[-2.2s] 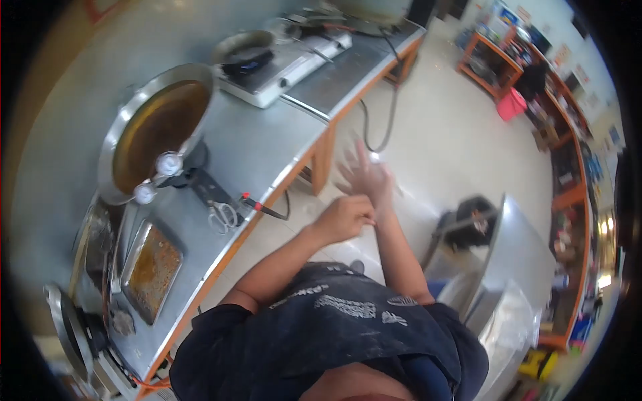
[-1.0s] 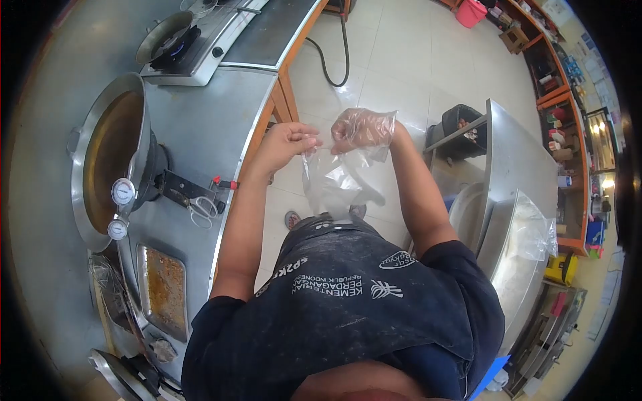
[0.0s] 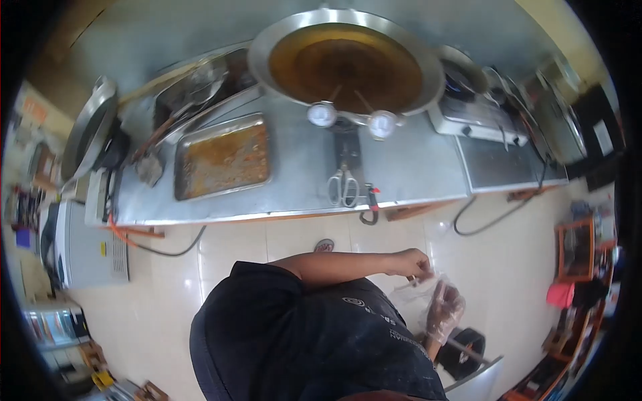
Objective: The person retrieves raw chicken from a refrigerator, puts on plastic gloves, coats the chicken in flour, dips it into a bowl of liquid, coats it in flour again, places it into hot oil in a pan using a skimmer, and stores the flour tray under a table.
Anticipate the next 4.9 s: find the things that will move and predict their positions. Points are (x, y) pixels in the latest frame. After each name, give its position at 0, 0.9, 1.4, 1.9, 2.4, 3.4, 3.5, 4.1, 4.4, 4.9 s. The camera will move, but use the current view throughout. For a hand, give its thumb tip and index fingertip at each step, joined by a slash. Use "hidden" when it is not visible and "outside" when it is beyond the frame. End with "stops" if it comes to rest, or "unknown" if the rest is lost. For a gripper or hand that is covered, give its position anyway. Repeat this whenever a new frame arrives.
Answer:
left hand: (429, 277)/(425, 278) (382, 238)/(378, 236) (403, 241)/(403, 248) (455, 283)/(453, 316) outside outside outside outside unknown
right hand: (441, 284)/(439, 294) (409, 255)/(413, 259) (384, 258)/(386, 258) (429, 322)/(431, 317) outside outside outside outside outside outside

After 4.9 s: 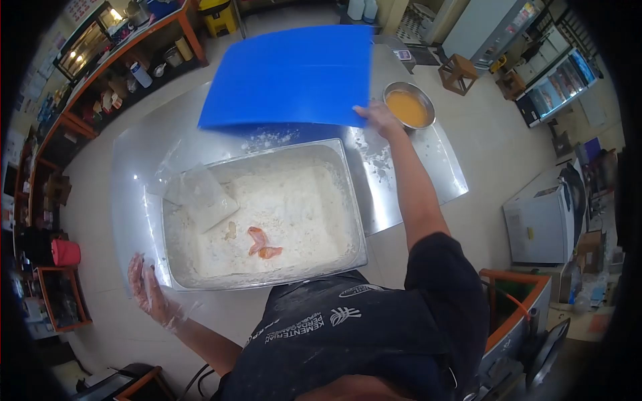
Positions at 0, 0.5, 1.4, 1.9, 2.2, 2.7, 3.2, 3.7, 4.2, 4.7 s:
blue plastic board: (291, 78) (210, 139) stops
raw chicken wing: (263, 245) (263, 245) (263, 245) (263, 245) (263, 245) (263, 245) (274, 216) (281, 217) (287, 218) hidden
left hand: (147, 274)/(137, 263) (139, 269)/(131, 258) (269, 236)/(267, 223) (267, 237)/(256, 229) (237, 224)/(228, 213) (248, 255)/(247, 249) (288, 235)/(282, 218) (284, 261)/(297, 240) (281, 213)/(277, 211) (294, 254)/(290, 247)
right hand: (355, 109)/(358, 110) (256, 141)/(256, 138) (269, 218)/(274, 210) (267, 230)/(269, 211) (252, 203)/(249, 192) (275, 220)/(293, 219) (279, 233)/(281, 212) (291, 234)/(310, 234) (304, 213)/(300, 200) (297, 236)/(314, 231)

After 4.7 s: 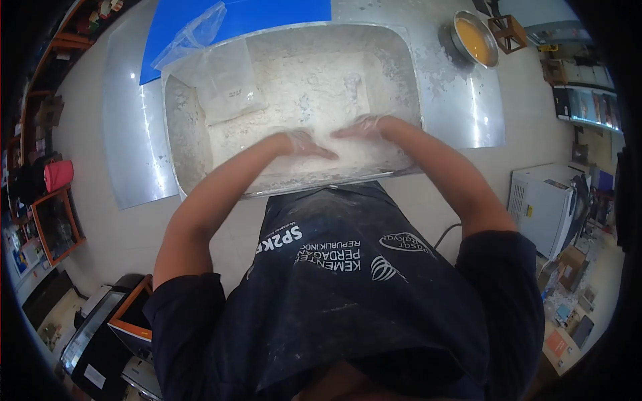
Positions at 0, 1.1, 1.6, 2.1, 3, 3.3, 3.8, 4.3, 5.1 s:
raw chicken wing: hidden (332, 127) (323, 126) (312, 121) (323, 141) (314, 107) (310, 119) (330, 113) (347, 99)
left hand: (327, 156)/(320, 147) (347, 157)/(337, 145) (304, 143)/(287, 128) (314, 131)/(306, 111) (316, 164)/(307, 159) (315, 120)/(313, 101) (296, 113)/(281, 103) (320, 111)/(306, 107) (334, 101)/(319, 96)
right hand: (336, 136)/(351, 133) (341, 151)/(343, 141) (346, 135)/(354, 117) (325, 138)/(319, 113) (331, 166)/(332, 141) (334, 118)/(332, 97) (328, 125)/(327, 118) (341, 113)/(343, 102) (347, 99)/(336, 93)

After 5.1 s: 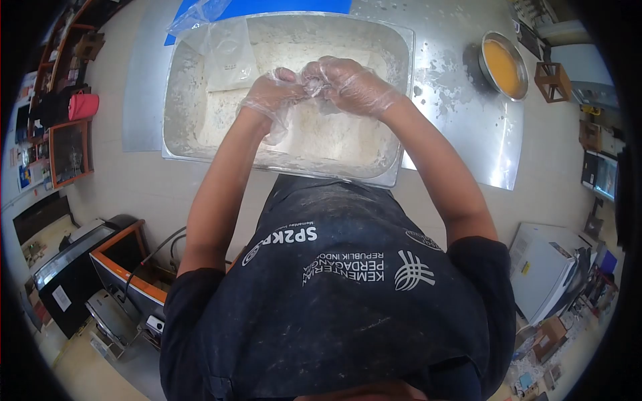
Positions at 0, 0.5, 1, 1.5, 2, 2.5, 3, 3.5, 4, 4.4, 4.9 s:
raw chicken wing: (317, 90) (349, 62) (318, 54) (516, 57) (502, 73) (498, 72) (505, 65) (480, 41) (327, 115) (324, 107) (320, 96)
left hand: (308, 91)/(296, 84) (278, 54)/(273, 38) (313, 85)/(305, 58) (296, 90)/(259, 73) (277, 126)/(239, 122) (248, 120)/(206, 115) (229, 109)/(185, 108) (230, 105)/(203, 95) (303, 64)/(297, 56) (299, 92)/(288, 92) (314, 109)/(310, 104)
right hand: (318, 91)/(308, 83) (332, 55)/(330, 53) (322, 69)/(320, 65) (520, 47)/(524, 43) (506, 72)/(509, 70) (501, 73)/(508, 69) (512, 60)/(512, 57) (496, 34)/(492, 27) (341, 68)/(346, 65) (340, 99)/(347, 94) (312, 99)/(321, 89)

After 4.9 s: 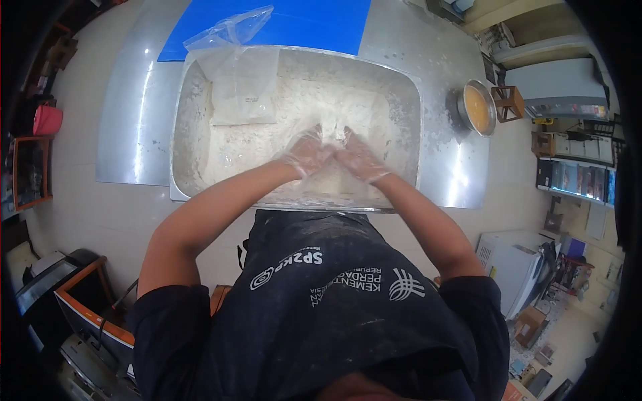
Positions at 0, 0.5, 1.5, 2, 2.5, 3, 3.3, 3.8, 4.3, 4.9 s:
raw chicken wing: (332, 138) (322, 158) (330, 134) (326, 165) (325, 114) (328, 120) (330, 123) (333, 128) (332, 144) (332, 162)
left hand: (337, 153)/(324, 146) (308, 151)/(302, 151) (308, 110)/(311, 115) (317, 147)/(305, 161) (325, 123)/(313, 114) (303, 145)/(297, 137) (335, 150)/(332, 156) (329, 106)/(316, 98) (291, 128)/(283, 126) (334, 179)/(319, 168)
right hand: (335, 143)/(336, 133) (335, 148)/(341, 151) (350, 107)/(349, 112) (334, 142)/(338, 151) (329, 108)/(336, 107) (339, 138)/(345, 137) (326, 134)/(322, 146) (346, 103)/(352, 107) (349, 128)/(354, 124) (336, 170)/(338, 151)

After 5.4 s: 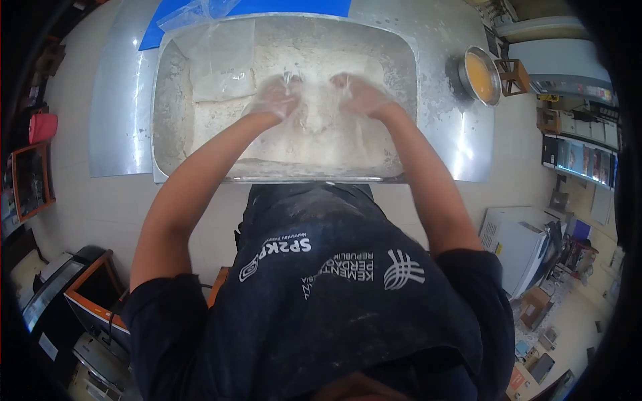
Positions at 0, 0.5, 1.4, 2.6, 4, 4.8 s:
raw chicken wing: (316, 114) (315, 140) (313, 95) (317, 97) hidden (320, 117)
left hand: (302, 96)/(300, 89) (306, 120)/(286, 134) (312, 90)/(300, 98) (311, 72)/(305, 77) (310, 99)/(300, 100) (315, 137)/(317, 112)
right hand: (341, 105)/(332, 85) (328, 118)/(345, 130) (315, 81)/(322, 88) (341, 65)/(333, 73) (308, 97)/(320, 98) (329, 135)/(328, 101)

